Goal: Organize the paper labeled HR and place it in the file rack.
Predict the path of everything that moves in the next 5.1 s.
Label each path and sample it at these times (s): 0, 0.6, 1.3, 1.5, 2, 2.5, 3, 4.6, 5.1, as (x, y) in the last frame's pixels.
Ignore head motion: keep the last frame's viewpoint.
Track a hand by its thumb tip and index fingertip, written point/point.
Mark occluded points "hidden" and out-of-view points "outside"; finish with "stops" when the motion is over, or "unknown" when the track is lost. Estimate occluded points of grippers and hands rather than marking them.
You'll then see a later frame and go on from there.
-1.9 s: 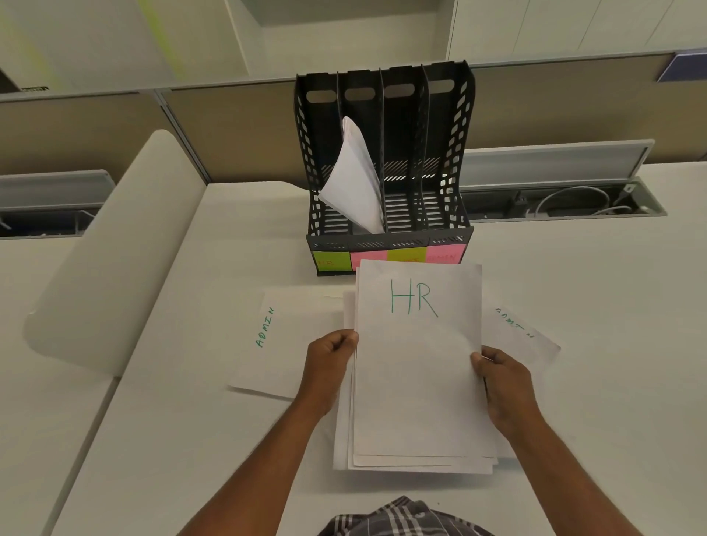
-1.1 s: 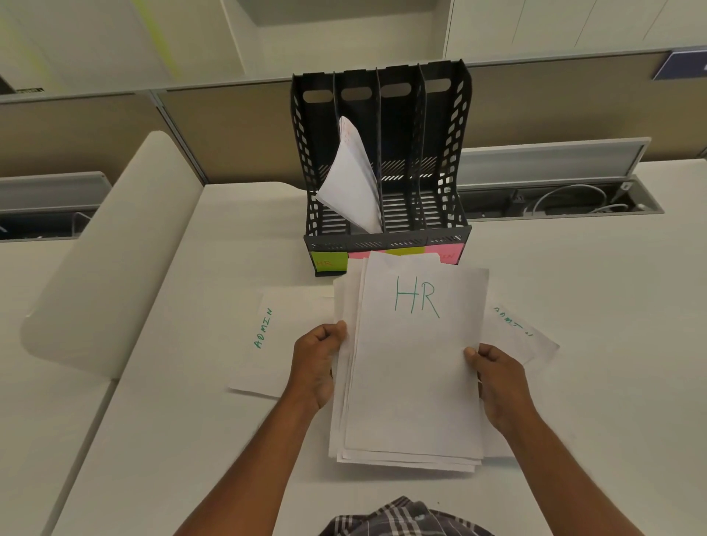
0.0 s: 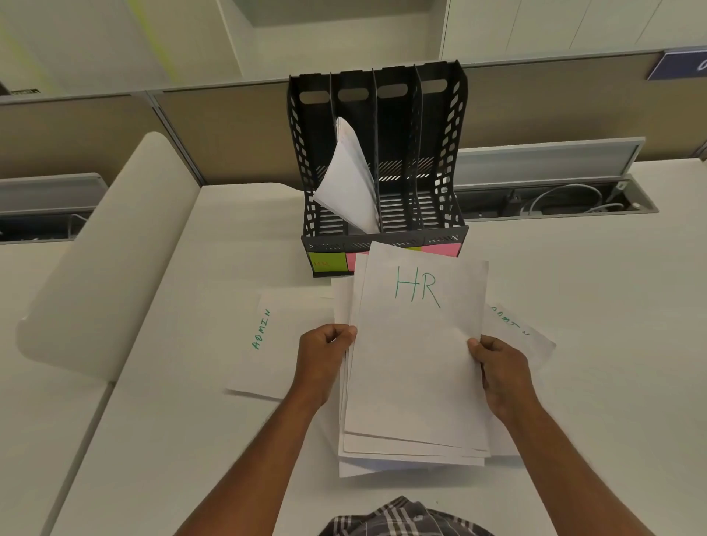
stack of white papers labeled HR: (416, 356) (415, 357) (438, 352) (412, 355) (436, 354) (403, 387) (408, 291) hidden hidden
left hand: (353, 330)/(356, 331) (360, 333)/(368, 331) (334, 334)/(339, 314) (348, 325)/(356, 326) (340, 332)/(345, 339) (361, 352)/(355, 339) (361, 305)/(362, 285) unknown
right hand: (469, 343)/(464, 340) (463, 347)/(459, 344) (499, 339)/(496, 340) (467, 341)/(466, 344) (499, 337)/(498, 338) (446, 351)/(452, 355) (444, 293)/(441, 288) unknown

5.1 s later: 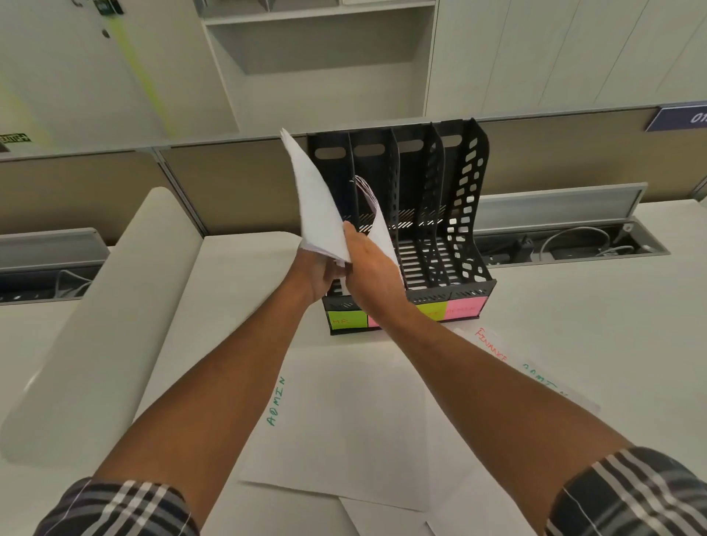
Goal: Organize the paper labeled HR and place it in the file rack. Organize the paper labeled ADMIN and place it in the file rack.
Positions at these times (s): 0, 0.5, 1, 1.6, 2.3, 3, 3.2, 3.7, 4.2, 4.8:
stack of white papers labeled ADMIN: (342, 429) (342, 429) (355, 448) (423, 441) (425, 430) (439, 434) (433, 432) (424, 433) (425, 433) (515, 469)

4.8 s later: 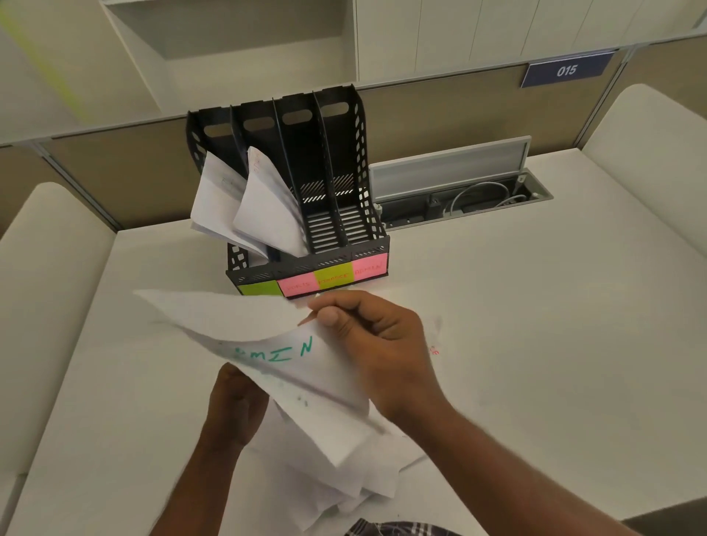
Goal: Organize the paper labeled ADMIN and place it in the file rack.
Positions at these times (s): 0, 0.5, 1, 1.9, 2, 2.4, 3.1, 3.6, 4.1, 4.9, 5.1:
stack of white papers labeled ADMIN: (289, 365) (329, 387) (255, 384) (300, 402) (299, 401) (300, 399) (342, 395) (352, 403) (362, 389) (371, 395) (369, 399)
stack of white papers labeled FINANCE: (365, 464) (365, 464) (383, 407) (235, 472) stops
left hand: (273, 363)/(282, 336) (270, 364)/(277, 358) (234, 385)/(240, 360) (258, 401)/(258, 382) (258, 401)/(256, 382) (261, 398)/(268, 379) (291, 382)/(291, 364) (298, 389)/(292, 404) (285, 392)/(287, 386) (283, 385)/(259, 354) (284, 385)/(282, 365)
right hand: (325, 310)/(312, 307) (364, 284)/(353, 288) (441, 368)/(448, 361) (383, 335)/(397, 323) (390, 328)/(389, 336) (425, 288)/(418, 287) (421, 262)/(424, 283) (391, 325)/(395, 336) (433, 332)/(432, 330) (422, 346)/(421, 336) (414, 351)/(411, 341)

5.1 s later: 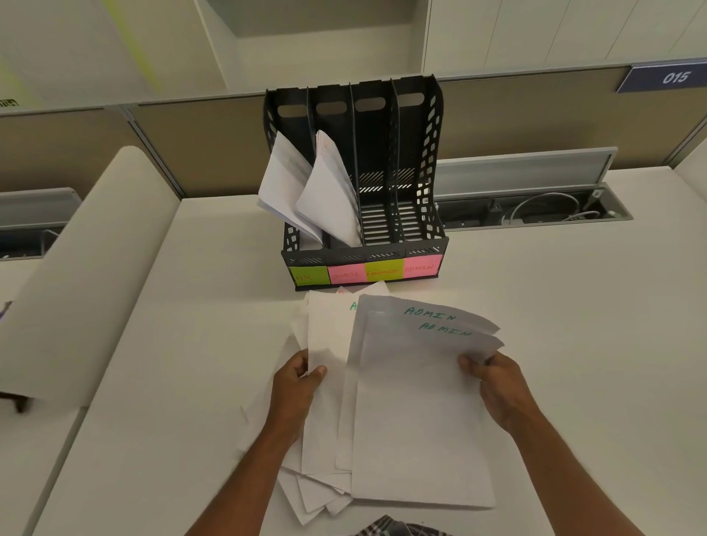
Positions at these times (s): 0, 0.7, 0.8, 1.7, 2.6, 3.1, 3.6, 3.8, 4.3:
stack of white papers labeled ADMIN: (407, 400) (402, 402) (402, 400) (370, 275) (462, 337) (443, 383) (464, 380) (453, 380) (449, 379)
stack of white papers labeled FINANCE: (294, 464) (294, 464) (294, 464) (294, 464) (339, 398) (350, 442) (368, 436) (357, 452) (362, 463)
left hand: (323, 371)/(324, 350) (332, 375)/(341, 359) (335, 368)/(343, 357) (340, 317)/(320, 295) (296, 376)/(270, 351) (329, 373)/(336, 359) (371, 388)/(374, 385) (358, 376)/(350, 373) (392, 399)/(392, 367)
right hand: (459, 360)/(457, 349) (438, 349)/(440, 326) (439, 343)/(445, 317) (425, 293)/(428, 283) (488, 343)/(491, 340) (475, 380)/(478, 377) stops

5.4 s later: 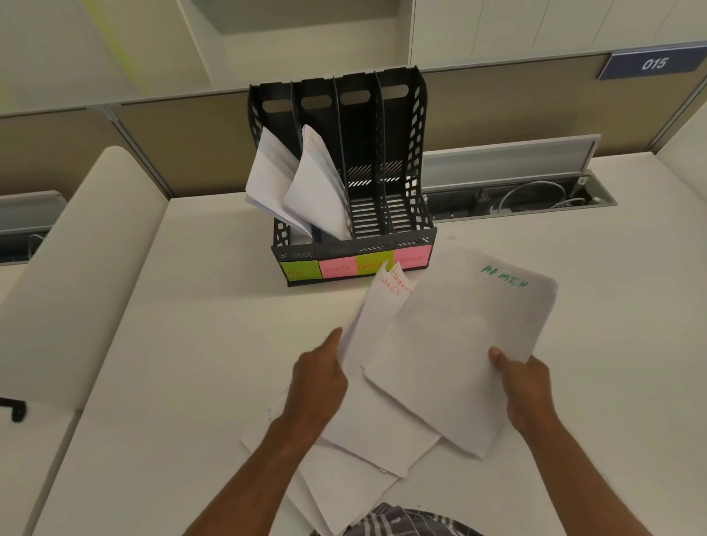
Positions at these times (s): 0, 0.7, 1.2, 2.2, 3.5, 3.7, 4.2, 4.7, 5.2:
stack of white papers labeled ADMIN: (458, 349) (385, 303) (386, 361) (375, 320) (368, 309) (383, 271) (432, 119) (396, 147) (404, 183)
stack of white papers labeled FINANCE: (365, 414) (377, 386) stops
left hand: (330, 356)/(334, 324) (277, 287)/(287, 281) (342, 342)/(326, 329) (350, 355)/(330, 322) (336, 329)/(326, 312) (343, 265)/(345, 262) (433, 111)/(424, 119) (398, 175)/(403, 169) (347, 300)/(343, 288)
right hand: (490, 350)/(496, 343) (448, 330)/(447, 325) (429, 338)/(419, 337) (403, 319)/(414, 299) (411, 311)/(412, 306) (436, 291)/(430, 290) (454, 161)/(456, 149) (405, 197)/(402, 197) (455, 258)/(458, 247)

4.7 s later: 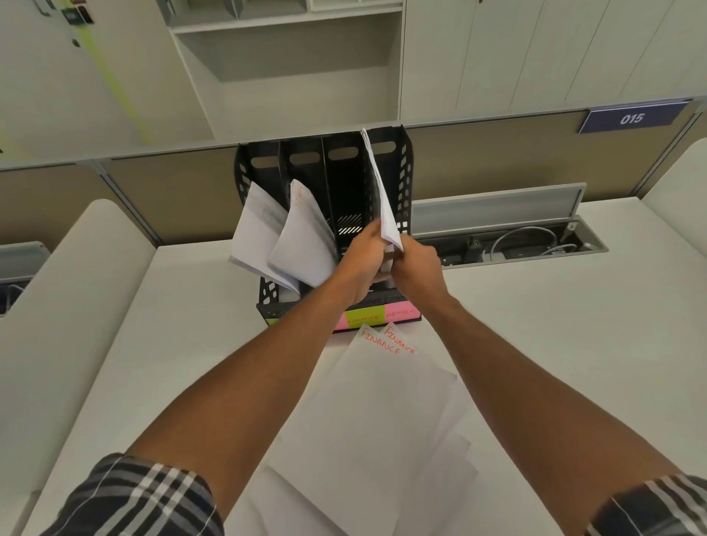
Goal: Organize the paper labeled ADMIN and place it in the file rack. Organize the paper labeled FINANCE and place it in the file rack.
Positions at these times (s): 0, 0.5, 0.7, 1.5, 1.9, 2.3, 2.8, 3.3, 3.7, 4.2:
stack of white papers labeled ADMIN: (384, 204) (393, 240) stops
stack of white papers labeled FINANCE: (365, 431) (365, 431) (371, 447) (375, 433) (369, 324) (366, 402) (356, 378) (368, 441) (384, 460) (386, 461)
left hand: (386, 233)/(392, 226) (336, 361)/(332, 346) (325, 399)/(315, 373) (331, 425)/(332, 408) (332, 384)/(331, 367) (331, 414)/(313, 380) (338, 400)/(324, 381) (313, 423)/(320, 431) (313, 427)/(324, 440) (308, 425)/(315, 426)
right hand: (394, 253)/(392, 252) (448, 317)/(451, 304) (457, 440)/(480, 432) (424, 424)/(420, 401) (435, 354)/(438, 359) (402, 382)/(408, 362) (382, 380)/(389, 366) (410, 406)/(409, 406) (431, 417)/(425, 418) (441, 421)/(438, 419)

